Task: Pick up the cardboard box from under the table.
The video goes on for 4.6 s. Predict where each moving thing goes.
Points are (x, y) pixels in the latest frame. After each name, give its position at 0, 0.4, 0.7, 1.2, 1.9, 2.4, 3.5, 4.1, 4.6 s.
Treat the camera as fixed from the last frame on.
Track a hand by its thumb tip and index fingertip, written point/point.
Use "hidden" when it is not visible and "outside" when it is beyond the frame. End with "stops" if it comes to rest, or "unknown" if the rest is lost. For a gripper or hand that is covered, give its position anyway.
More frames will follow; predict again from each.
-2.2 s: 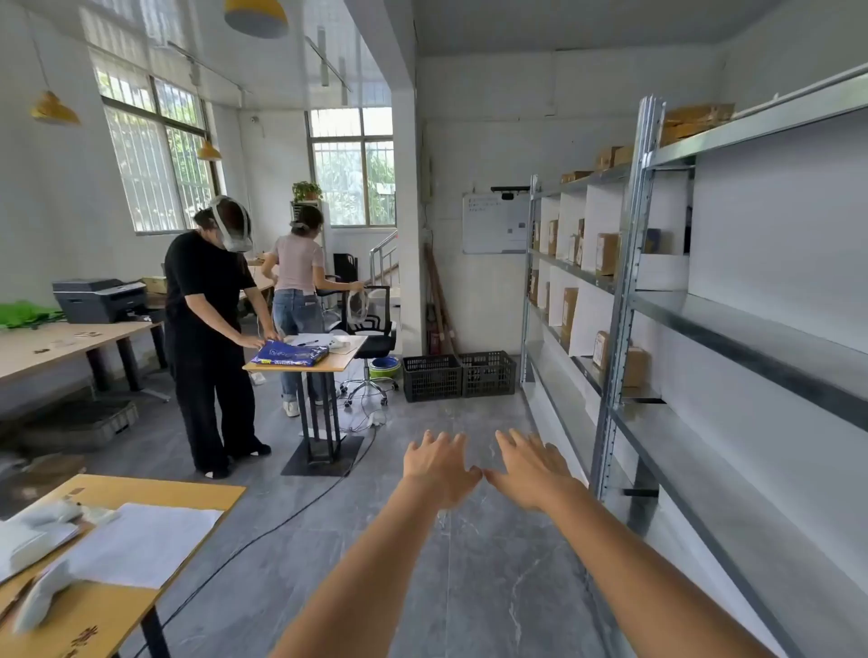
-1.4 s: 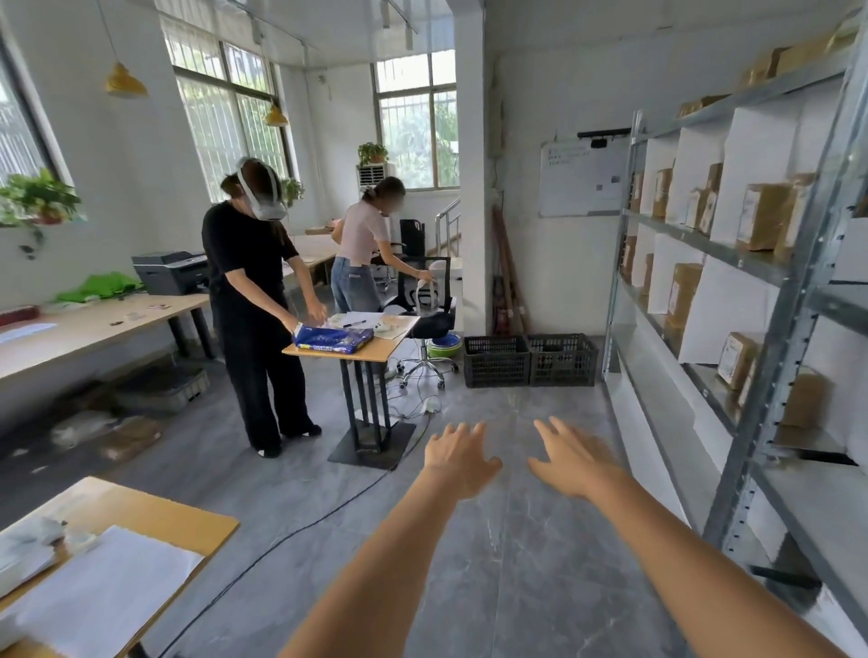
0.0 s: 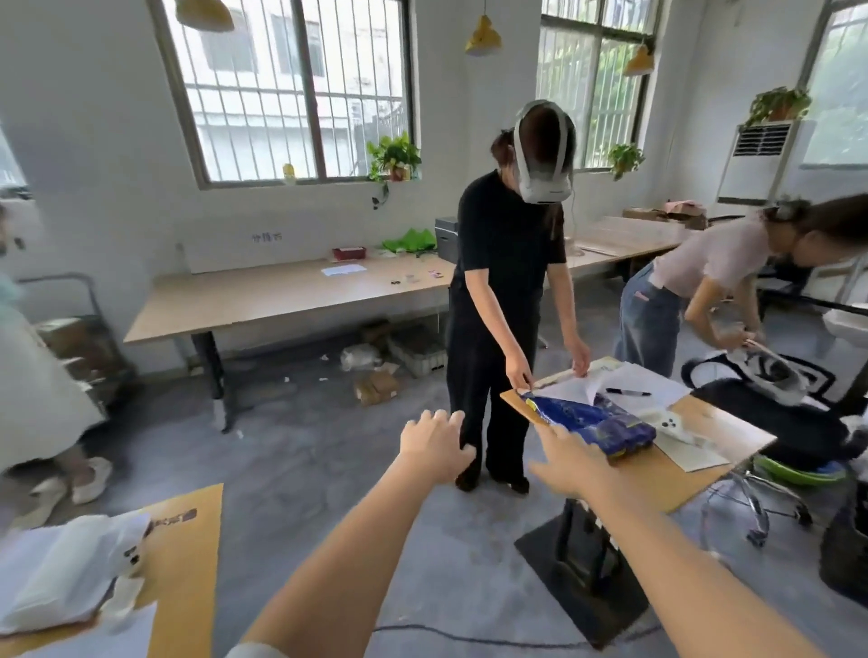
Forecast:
left hand: (469, 444)/(458, 420) (413, 382)/(403, 368) (391, 337)/(383, 328) (377, 303)/(370, 299) (366, 291)/(360, 290) (366, 307)/(361, 307) (363, 382)/(358, 385) (362, 385)/(360, 390) (359, 368)/(356, 372)
right hand: (526, 459)/(539, 427) (456, 373)/(461, 353) (420, 334)/(425, 321) (398, 301)/(399, 293) (382, 291)/(383, 288) (377, 304)/(375, 302) (365, 385)/(369, 382) (366, 386)/(369, 383) (366, 365)/(369, 364)

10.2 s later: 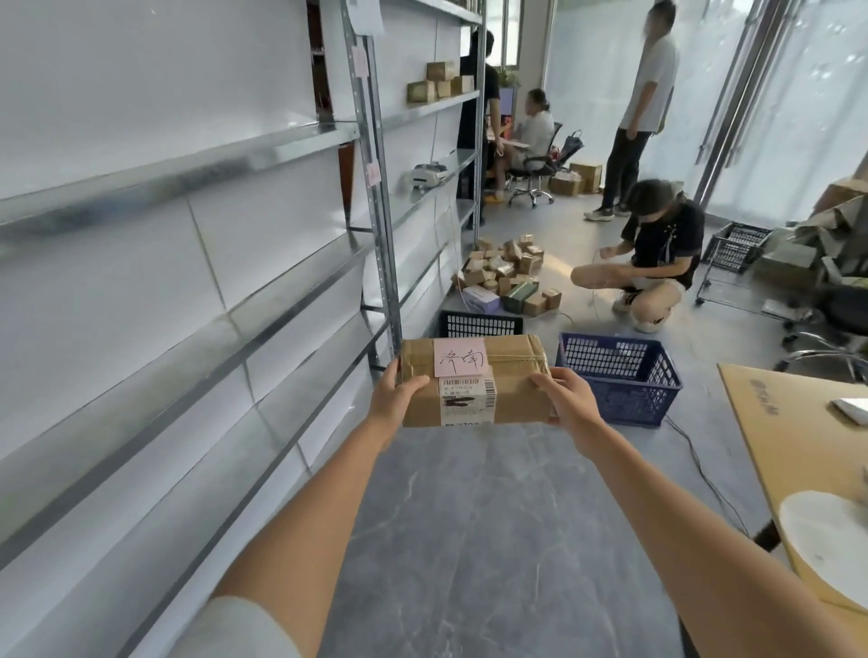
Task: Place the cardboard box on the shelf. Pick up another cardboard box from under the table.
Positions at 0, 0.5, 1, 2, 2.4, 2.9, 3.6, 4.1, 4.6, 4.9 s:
long narrow cardboard box with pink 济南 note: (473, 381) (467, 257) (414, 180) (317, 110) (313, 117) (321, 113) (321, 113) hidden hidden hidden
left hand: (431, 377)/(424, 357) (429, 250)/(428, 248) (388, 173)/(379, 173) (320, 107)/(297, 105) (311, 125)/(284, 110) (312, 126)/(281, 113) (328, 170)/(292, 163) (307, 271)/(256, 278) (243, 462)/(163, 543) outside
right hand: (530, 373)/(535, 373) (503, 246)/(508, 250) (444, 173)/(446, 177) (333, 119)/(327, 103) (332, 124)/(327, 110) (345, 124)/(341, 109) (348, 168)/(327, 154) (294, 241)/(249, 233) (187, 419)/(73, 450) outside

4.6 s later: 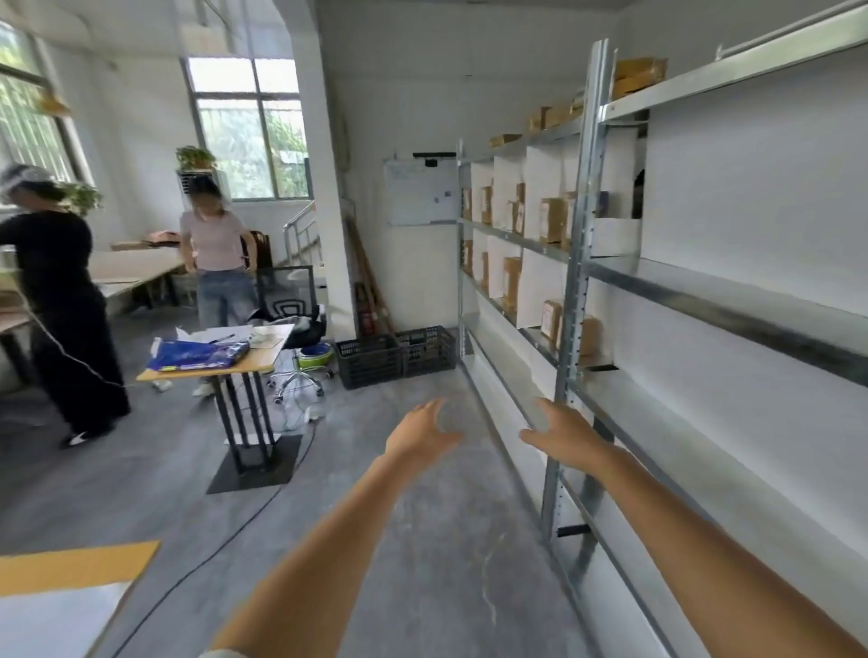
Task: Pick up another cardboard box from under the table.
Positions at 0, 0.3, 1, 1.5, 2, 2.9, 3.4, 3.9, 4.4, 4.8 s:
left hand: (460, 434)/(444, 397) (361, 410)/(349, 392) (223, 358)/(206, 351) (152, 339)/(135, 338) (45, 348)/(22, 350) outside outside outside outside outside
right hand: (517, 432)/(531, 396) (397, 399)/(405, 371) (258, 352)/(260, 336) (189, 324)/(182, 314) (77, 335)/(64, 330) outside outside outside outside outside

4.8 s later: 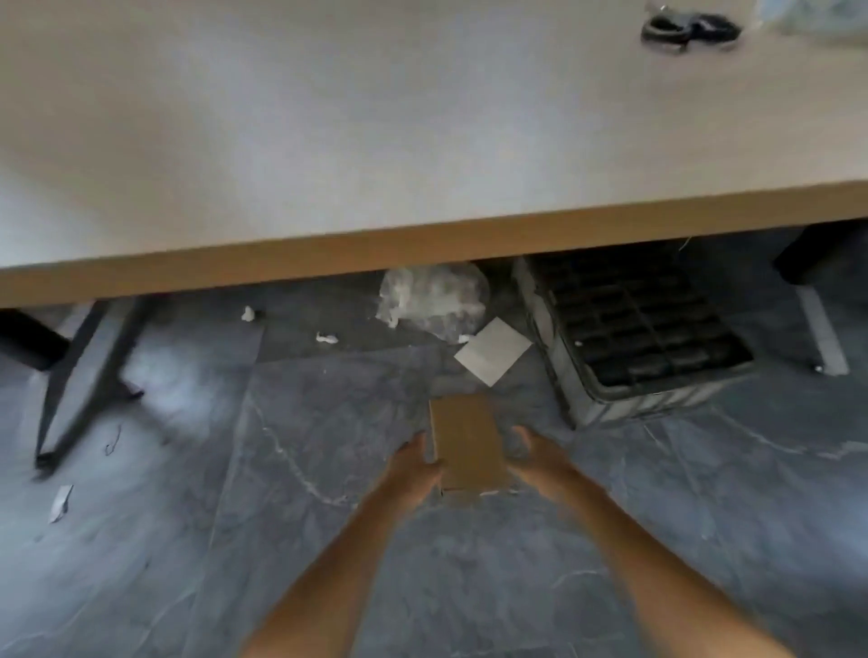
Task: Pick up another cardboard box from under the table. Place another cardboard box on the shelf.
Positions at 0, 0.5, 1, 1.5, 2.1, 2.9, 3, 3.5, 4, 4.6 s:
wide cardboard box with pink 泰安 note: (468, 445) (469, 446) (510, 459) outside hidden hidden hidden hidden hidden hidden
left hand: (445, 457)/(420, 427) (456, 454)/(437, 434) (490, 472)/(460, 439) unknown
right hand: (502, 463)/(511, 426) (478, 449)/(497, 432) (535, 468)/(557, 434) unknown

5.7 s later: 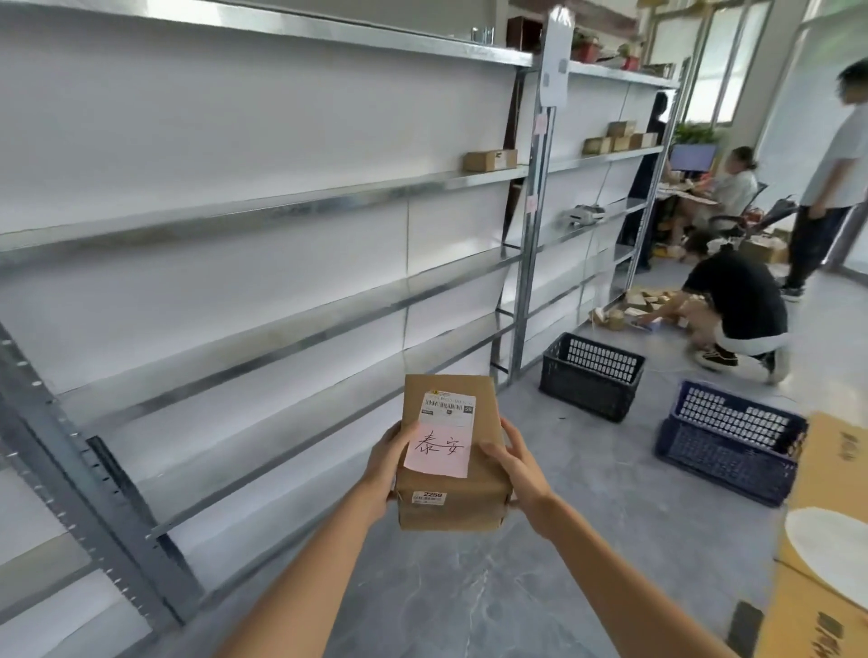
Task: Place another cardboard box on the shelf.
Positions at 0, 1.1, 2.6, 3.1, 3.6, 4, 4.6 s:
wide cardboard box with pink 泰安 note: (452, 452) (558, 297) (571, 240) (537, 244) (510, 241) (509, 236) (497, 237)
left hand: (425, 422)/(431, 425) (542, 281)/(544, 288) (557, 227)/(553, 238) (514, 232)/(512, 244) (492, 234)/(490, 247) (498, 235)/(491, 241) (501, 243)/(486, 242)
right hand: (481, 442)/(493, 415) (577, 290)/(584, 290) (582, 231)/(581, 234) (548, 227)/(544, 237) (525, 233)/(525, 239) (522, 229)/(517, 236) (511, 243)/(505, 235)

